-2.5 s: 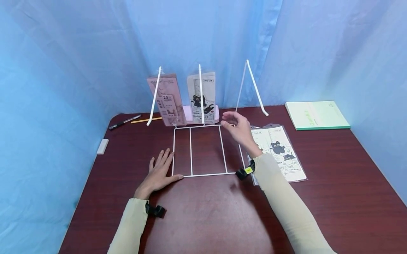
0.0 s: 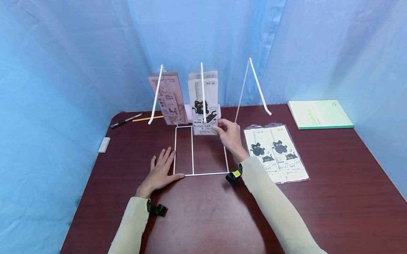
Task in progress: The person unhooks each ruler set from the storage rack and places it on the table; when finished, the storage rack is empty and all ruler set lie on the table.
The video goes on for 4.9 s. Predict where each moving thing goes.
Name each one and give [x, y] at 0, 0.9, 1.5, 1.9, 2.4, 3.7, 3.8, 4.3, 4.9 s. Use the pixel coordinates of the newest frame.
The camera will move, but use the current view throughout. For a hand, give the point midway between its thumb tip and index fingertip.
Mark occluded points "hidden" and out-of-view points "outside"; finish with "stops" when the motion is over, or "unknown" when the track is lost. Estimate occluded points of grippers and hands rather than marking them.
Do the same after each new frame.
black cat ruler set packet: [204, 107] [206, 113] [206, 119] [207, 123] [207, 128] [208, 137] [208, 138] [207, 145] [209, 148]
right hand: [217, 125] [219, 131] [220, 136] [220, 140] [221, 144] [222, 153] [222, 154] [223, 159] [224, 164]

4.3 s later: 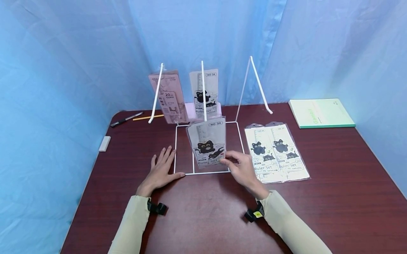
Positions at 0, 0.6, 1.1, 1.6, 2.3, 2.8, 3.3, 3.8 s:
black cat ruler set packet: [208, 144] [209, 148] [215, 147] [226, 145] [237, 140] [249, 140] [265, 139] [280, 138]
right hand: [223, 158] [224, 163] [227, 164] [237, 164] [250, 161] [264, 160] [281, 157] [295, 155]

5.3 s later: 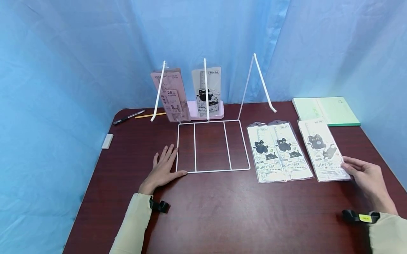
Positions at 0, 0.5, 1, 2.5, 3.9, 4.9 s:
black cat ruler set packet: [322, 150] [317, 153] stops
right hand: [343, 159] [336, 164] [333, 167] [278, 129] [228, 108] [220, 110]

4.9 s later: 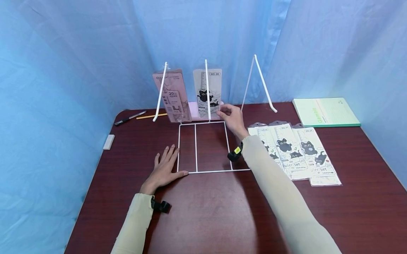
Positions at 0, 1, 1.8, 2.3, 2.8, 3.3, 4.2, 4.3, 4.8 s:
black cat ruler set packet: [209, 95] [208, 100] [209, 107] [210, 110] [211, 115] [211, 119] [212, 128] [212, 130] [212, 135]
right hand: [221, 110] [221, 119] [223, 125] [223, 129] [224, 132] [226, 135] [228, 144] [228, 145] [229, 151]

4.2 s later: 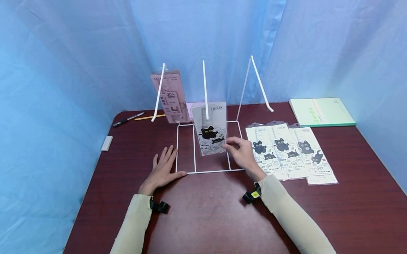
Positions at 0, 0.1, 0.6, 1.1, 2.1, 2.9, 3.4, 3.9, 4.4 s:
black cat ruler set packet: [210, 128] [210, 130] [211, 135] [211, 141] [224, 144] [241, 145] [255, 142] [279, 138] [301, 135]
right hand: [226, 144] [226, 145] [227, 151] [227, 155] [237, 159] [257, 163] [270, 162] [290, 160] [313, 158]

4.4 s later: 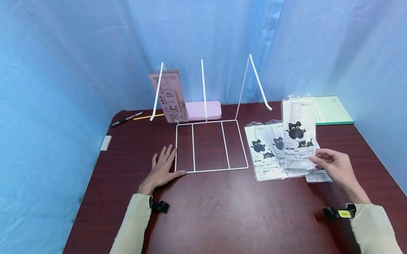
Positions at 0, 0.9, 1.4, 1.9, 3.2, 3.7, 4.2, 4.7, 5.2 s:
black cat ruler set packet: [300, 134] [338, 136] hidden hidden [329, 148] stops
right hand: [312, 156] [352, 156] unknown

